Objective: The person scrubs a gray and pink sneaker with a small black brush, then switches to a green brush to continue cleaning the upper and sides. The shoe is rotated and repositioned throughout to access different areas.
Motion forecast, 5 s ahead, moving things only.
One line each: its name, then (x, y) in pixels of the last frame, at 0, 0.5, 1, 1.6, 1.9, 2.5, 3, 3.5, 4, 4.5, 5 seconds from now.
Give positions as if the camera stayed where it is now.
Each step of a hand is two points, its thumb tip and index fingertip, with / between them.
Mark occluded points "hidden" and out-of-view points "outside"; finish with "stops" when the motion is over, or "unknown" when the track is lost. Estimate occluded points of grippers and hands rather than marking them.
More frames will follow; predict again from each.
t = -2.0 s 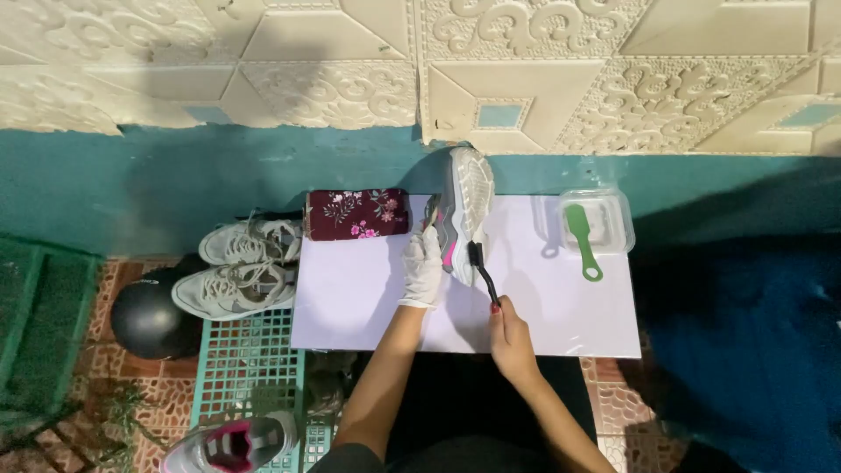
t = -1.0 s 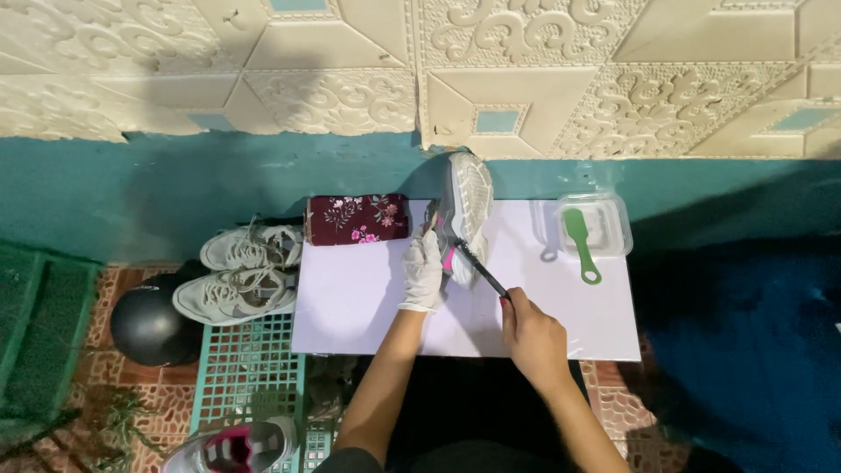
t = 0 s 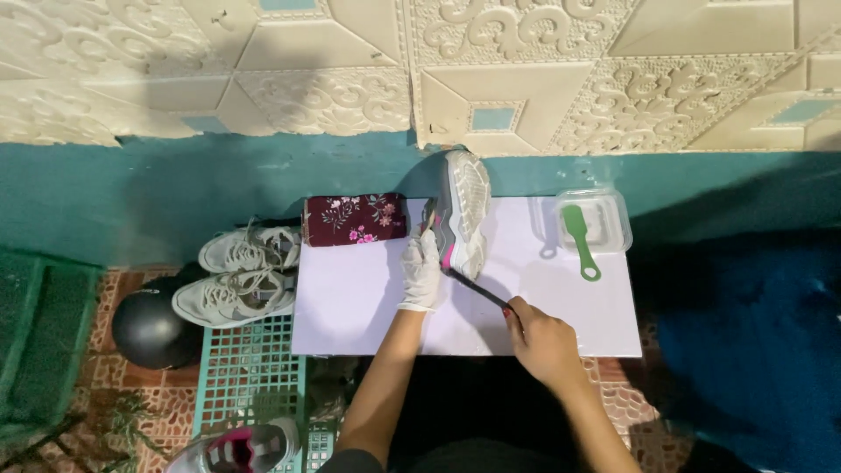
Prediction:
gray and pink sneaker: (459, 214) (461, 215) (461, 216) (462, 217) (462, 216) (461, 216) (460, 216) (458, 217) (469, 231) (426, 270) (443, 243)
small black brush: (478, 289) (490, 288) (484, 296) (483, 295) (484, 297) (492, 288) (497, 277) (557, 249) (608, 253) (608, 245) (617, 255)
left hand: (429, 227)/(423, 223) (427, 234)/(428, 226) (427, 234)/(430, 231) (427, 234)/(430, 229) (427, 233)/(432, 232) (427, 234)/(429, 229) (430, 229)/(426, 226) (422, 230)/(410, 200) (483, 214)/(447, 182) (407, 226)/(401, 197) (430, 209)/(428, 204)
right hand: (509, 317)/(510, 314) (493, 319)/(492, 337) (483, 329)/(481, 346) (484, 331)/(480, 345) (484, 330)/(479, 346) (495, 316)/(492, 332) (502, 306)/(496, 316) (565, 288)/(552, 284) (618, 281)/(617, 258) (617, 275)/(616, 252) (622, 289)/(627, 270)

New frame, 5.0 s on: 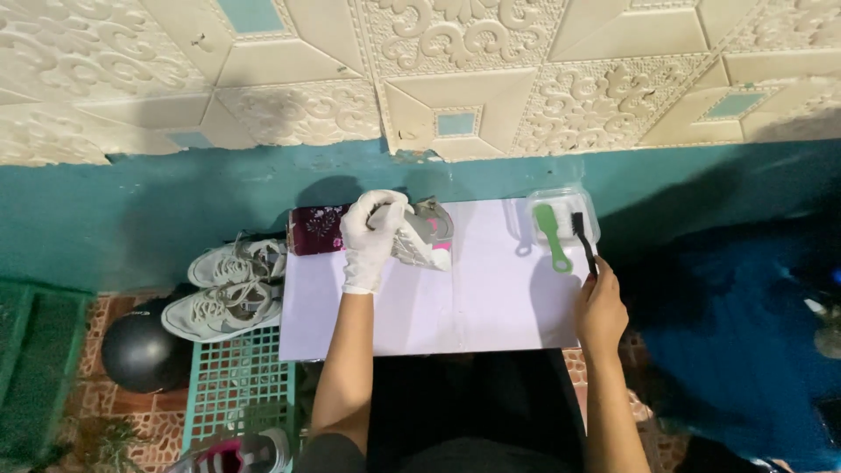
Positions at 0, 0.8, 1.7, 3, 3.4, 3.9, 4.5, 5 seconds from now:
gray and pink sneaker: (418, 235) (418, 252) (422, 259) (405, 257) (403, 258) (405, 256) (408, 260) (413, 262)
small black brush: (586, 244) (453, 283) (432, 302) (452, 281) (460, 268) (456, 272) (472, 264) (472, 265)
left hand: (404, 205)/(402, 200) (396, 290)/(405, 256) (430, 292)/(421, 265) (364, 277)/(370, 271) (362, 276)/(369, 271) (375, 274)/(381, 270) (380, 281)/(387, 274) (383, 289)/(396, 282)
right hand: (592, 276)/(597, 258) (481, 309)/(468, 283) (478, 323)/(459, 303) (474, 300)/(460, 280) (493, 295)/(476, 275) (475, 290)/(465, 270) (490, 284)/(479, 264) (492, 290)/(482, 267)

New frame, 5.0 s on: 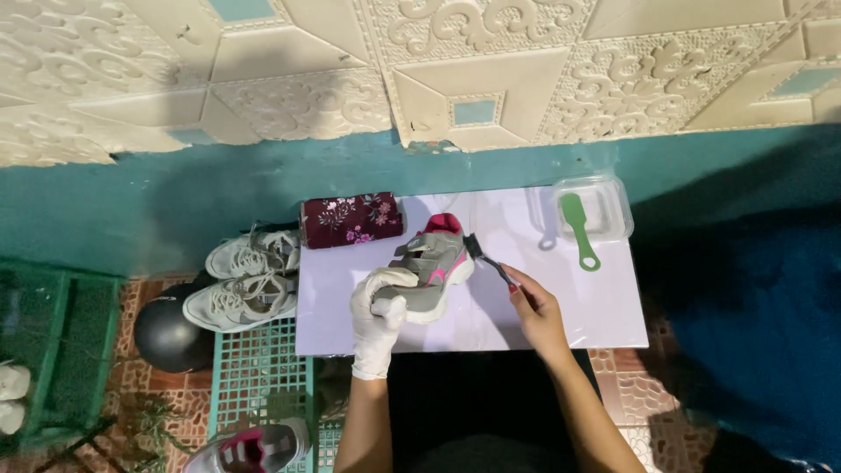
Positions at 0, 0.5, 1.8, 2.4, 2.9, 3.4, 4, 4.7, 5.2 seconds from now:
gray and pink sneaker: (428, 267) (430, 269) (417, 263) (445, 279) (458, 279) (477, 289) (480, 284) (472, 303) (463, 309)
small black brush: (493, 263) (485, 271) (457, 296) (473, 272) (502, 320) (505, 275) (545, 307) (515, 282) (510, 288)
left hand: (396, 295)/(411, 287) (415, 301)/(423, 292) (404, 287)/(359, 266) (438, 305)/(417, 276) (454, 303)/(438, 278) (463, 311)/(477, 304) (452, 308)/(472, 298) (468, 332)/(457, 284) (452, 334)/(433, 272)
right hand: (514, 291)/(503, 265) (514, 296)/(501, 275) (495, 317)/(481, 296) (515, 303)/(496, 278) (549, 350)/(529, 314) (547, 308)/(533, 277) (589, 341)/(573, 309) (548, 308)/(534, 285) (550, 312)/(533, 287)

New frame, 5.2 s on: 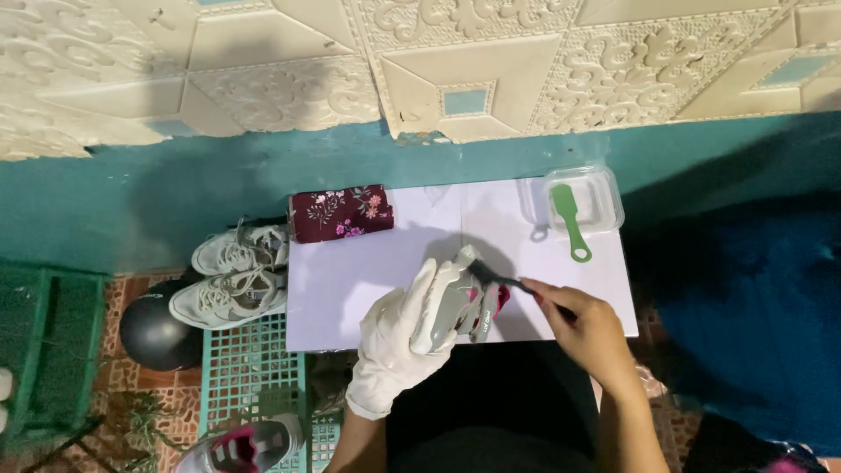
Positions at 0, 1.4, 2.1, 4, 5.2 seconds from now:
gray and pink sneaker: (457, 304) (455, 308) (450, 306) (455, 260) (438, 260)
small black brush: (505, 281) (495, 271) (499, 263) hidden (526, 282)
left hand: (446, 329)/(427, 267) (434, 335)/(427, 270) (431, 341)/(420, 272) (404, 266)/(414, 254) (404, 266)/(386, 245)
right hand: (545, 304)/(528, 280) (526, 286)/(512, 267) (525, 287)/(513, 267) unknown

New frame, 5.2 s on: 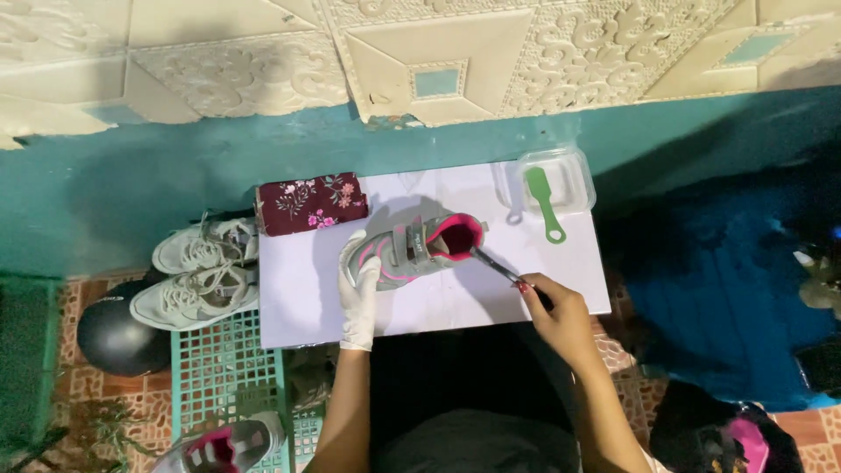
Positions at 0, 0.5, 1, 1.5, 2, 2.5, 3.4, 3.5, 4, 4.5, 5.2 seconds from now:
small black brush: (499, 268) (482, 275) (481, 278) (472, 256) (489, 250) (482, 256) (496, 262) (480, 278) (493, 261) (485, 278) (468, 284)
left hand: (377, 257)/(357, 236) (384, 266)/(358, 246) (387, 268)/(360, 248) (393, 277)/(365, 252) (396, 280)/(367, 255) (394, 279)/(366, 254) (377, 270)/(356, 247) (378, 268)/(358, 246) (387, 274)/(365, 251) (387, 279)/(365, 250) (379, 262)/(353, 250)
right hand: (525, 282)/(519, 275) (505, 292)/(494, 295) (504, 291)/(493, 294) (499, 277)/(492, 280) (505, 277)/(502, 281) (503, 272)/(495, 285) (518, 287)/(509, 294) (510, 294)/(499, 302) (511, 291)/(498, 290) (501, 294)/(498, 285) (482, 289)/(476, 308)

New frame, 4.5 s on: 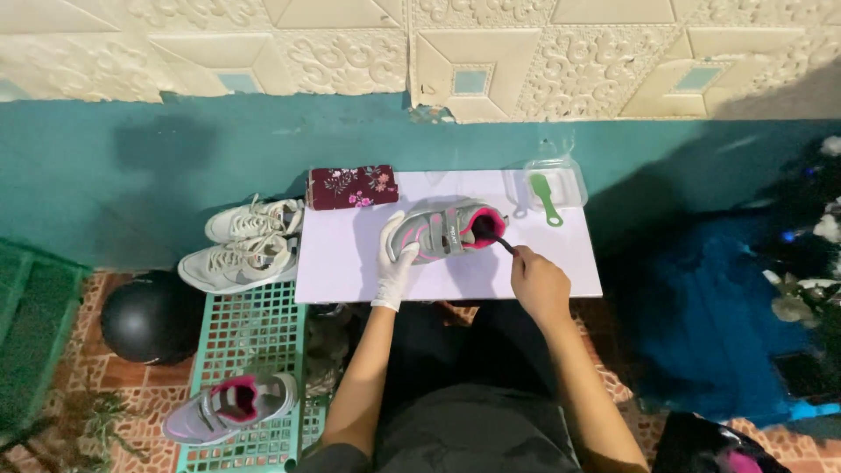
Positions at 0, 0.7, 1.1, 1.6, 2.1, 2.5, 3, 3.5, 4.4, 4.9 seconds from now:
gray and pink sneaker: (444, 230) (445, 230) (446, 233) (440, 248) (435, 229) (431, 225) (436, 213) (477, 198) (466, 220) (437, 218)
small black brush: (503, 244) (487, 256) (487, 268) (503, 264) (477, 256) (455, 251) (476, 240) (482, 213) (483, 241) (480, 257)
left hand: (419, 242)/(402, 217) (412, 229)/(391, 217) (470, 246)/(450, 241) (429, 241)/(429, 234) (423, 210)/(413, 216) (413, 203)/(405, 209) (423, 198)/(411, 195) (456, 216)/(454, 220) (447, 233)/(459, 244) (413, 227)/(454, 216)
right hand: (517, 256)/(514, 254) (499, 261)/(493, 278) (500, 270)/(491, 285) (532, 278)/(522, 297) (501, 269)/(494, 271) (482, 272)/(469, 257) (481, 268)/(485, 261) (465, 249)/(487, 244) (501, 272)/(493, 271) (492, 290)/(484, 286)

